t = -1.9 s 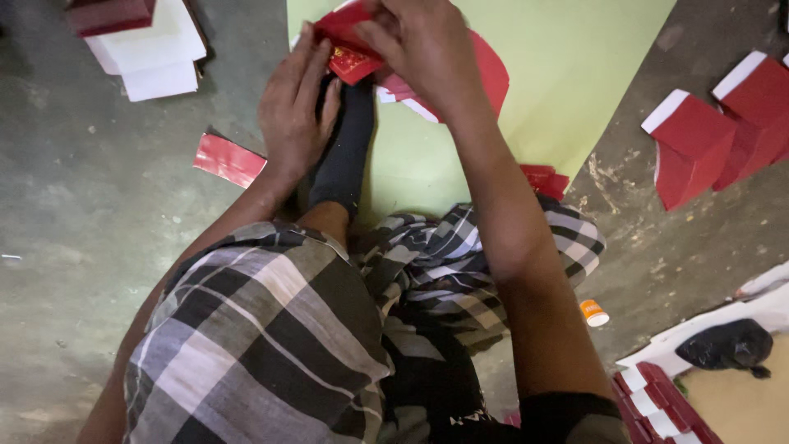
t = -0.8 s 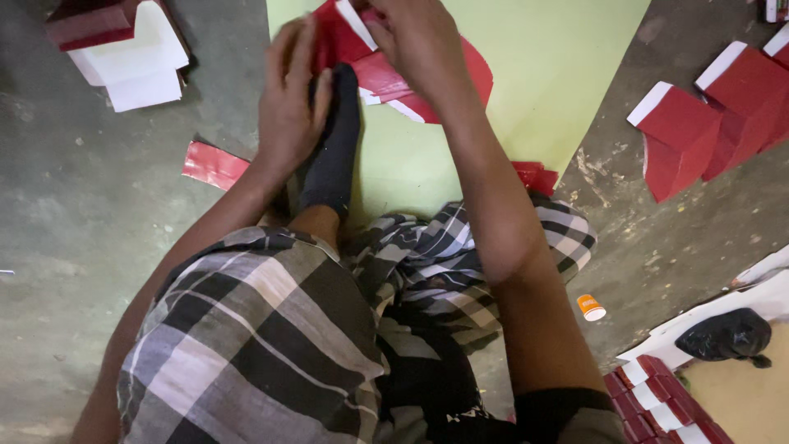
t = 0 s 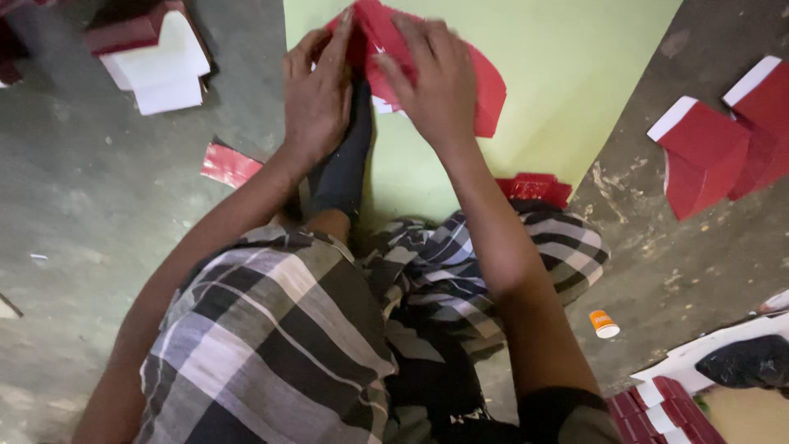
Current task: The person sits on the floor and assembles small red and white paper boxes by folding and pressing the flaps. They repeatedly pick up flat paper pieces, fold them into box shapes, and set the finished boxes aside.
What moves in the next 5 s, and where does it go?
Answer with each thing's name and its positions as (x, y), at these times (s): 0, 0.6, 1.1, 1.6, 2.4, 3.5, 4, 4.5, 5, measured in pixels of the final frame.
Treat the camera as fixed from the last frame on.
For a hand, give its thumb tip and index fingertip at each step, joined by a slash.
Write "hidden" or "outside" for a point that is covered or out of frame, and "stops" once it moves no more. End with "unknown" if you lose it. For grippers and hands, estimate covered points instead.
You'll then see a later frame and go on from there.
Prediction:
stack of folded red paper sleeves: (444, 81) (431, 76) (422, 68) (433, 71) (388, 52) (438, 116) (465, 173) (433, 121) (421, 92)
left hand: (346, 71)/(344, 16) (360, 70)/(352, 13) (339, 84)/(330, 41) (361, 74)/(353, 24) (372, 52)/outside (433, 121)/(414, 87) (431, 157)/(441, 146) (405, 133)/(409, 124) (385, 126)/(397, 57)
right hand: (377, 55)/(395, 17) (386, 86)/(384, 59) (250, 171)/(237, 142) outside (383, 46)/(419, 13) (481, 42)/(439, 72) (467, 138)/(555, 103) (472, 120)/(518, 85) (397, 121)/(436, 59)

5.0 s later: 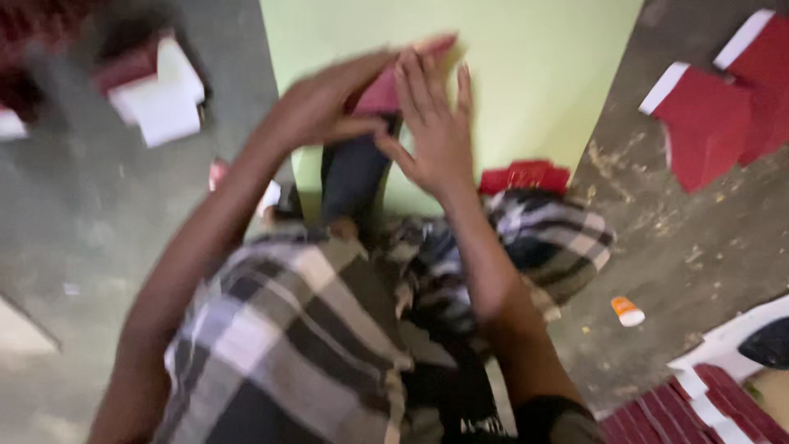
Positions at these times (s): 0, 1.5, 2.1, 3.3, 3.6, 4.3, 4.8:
stack of folded red paper sleeves: (397, 81) (385, 91) (413, 63) (392, 42) (387, 80) (400, 86) (395, 88)
left hand: (378, 125)/(381, 58) (381, 109)/(376, 55) (411, 63)/(399, 52) (380, 71)/(369, 29) (372, 84)/(370, 53) (373, 62)/(370, 67) (383, 99)/(381, 55)
right hand: (388, 118)/(419, 55) (443, 106)/(428, 31) (623, 38)/outside (412, 152)/(437, 97) (424, 89)/(458, 41) (474, 64)/(447, 38) (469, 72)/(413, 57)

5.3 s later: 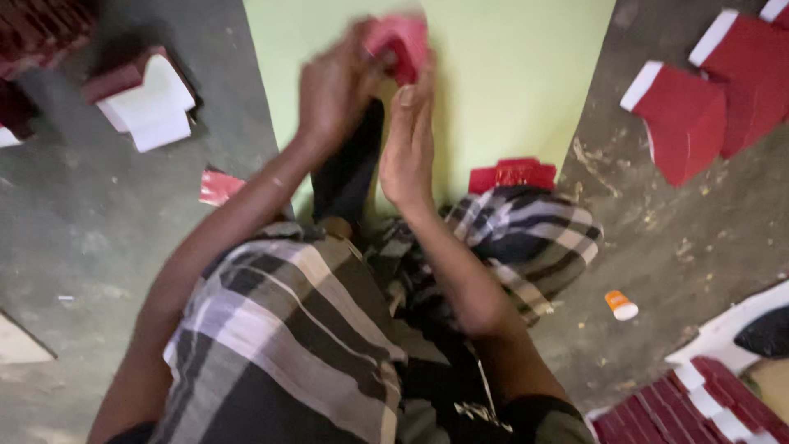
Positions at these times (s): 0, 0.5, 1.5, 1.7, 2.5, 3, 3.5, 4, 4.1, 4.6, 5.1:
stack of folded red paper sleeves: (398, 44) (501, 137) (618, 291) (640, 292) (627, 207) (635, 185) (623, 174) (610, 168) (620, 180) (612, 169) (625, 157)
left hand: (394, 53)/(372, 20) (479, 155)/(473, 125) (601, 290)/(609, 250) (614, 284)/(615, 262) (623, 201)/(636, 172) (591, 176)/(628, 162) (589, 163)/(630, 156) (587, 159)/(617, 152) (590, 160)/(621, 153) (583, 155)/(621, 146) (364, 98)/(377, 69)
right hand: (422, 96)/(442, 52) (549, 148)/(530, 67) (610, 282)/(664, 291) (638, 296)/(639, 271) (603, 203)/(608, 197) (612, 179)/(622, 182) (609, 174)/(618, 182) (591, 180)/(580, 202) (606, 181)/(588, 184) (579, 197)/(560, 223) (547, 161)/(544, 159)

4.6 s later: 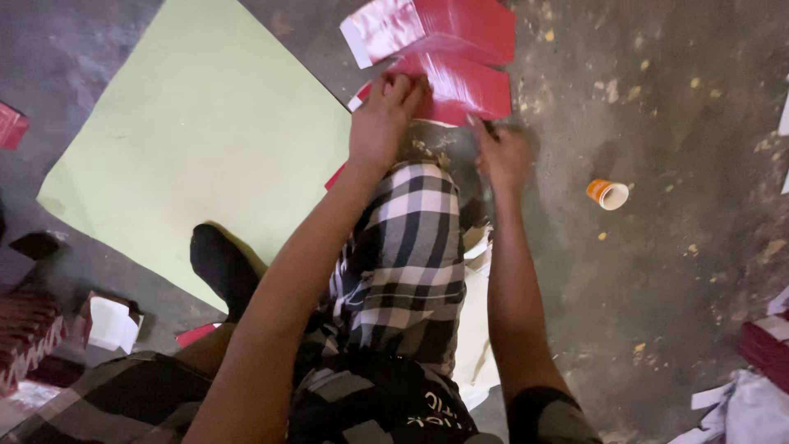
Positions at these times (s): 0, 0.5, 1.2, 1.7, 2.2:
stack of folded red paper sleeves: (444, 89) (403, 93) stops
single red and white box blank: (111, 323) (111, 323) (111, 323) (118, 301) (197, 190)
left hand: (406, 104)/(426, 69) (127, 254)/(117, 232) (140, 311)/(86, 345) (159, 305)/(151, 312) (193, 184)/(176, 169)
right hand: (468, 123)/(479, 156) (355, 148)/(358, 145) (119, 292)/(102, 261) (163, 270)/(169, 258) (238, 161)/(245, 158)

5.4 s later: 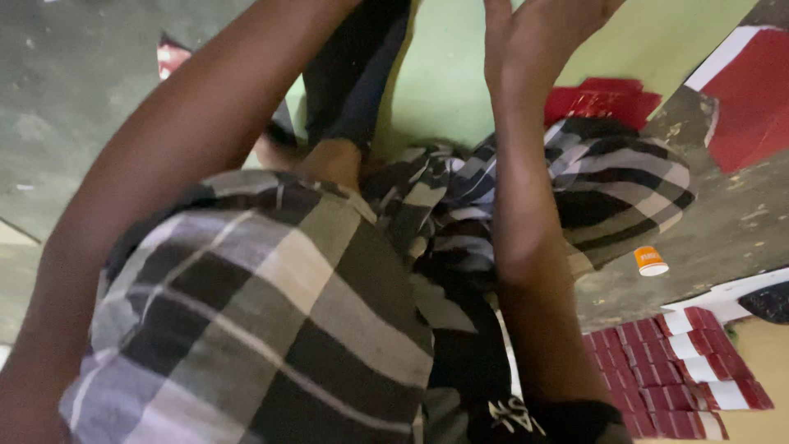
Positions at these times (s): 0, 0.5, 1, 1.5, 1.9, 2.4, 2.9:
single red and white box blank: hidden hidden outside (190, 2) outside hidden hidden

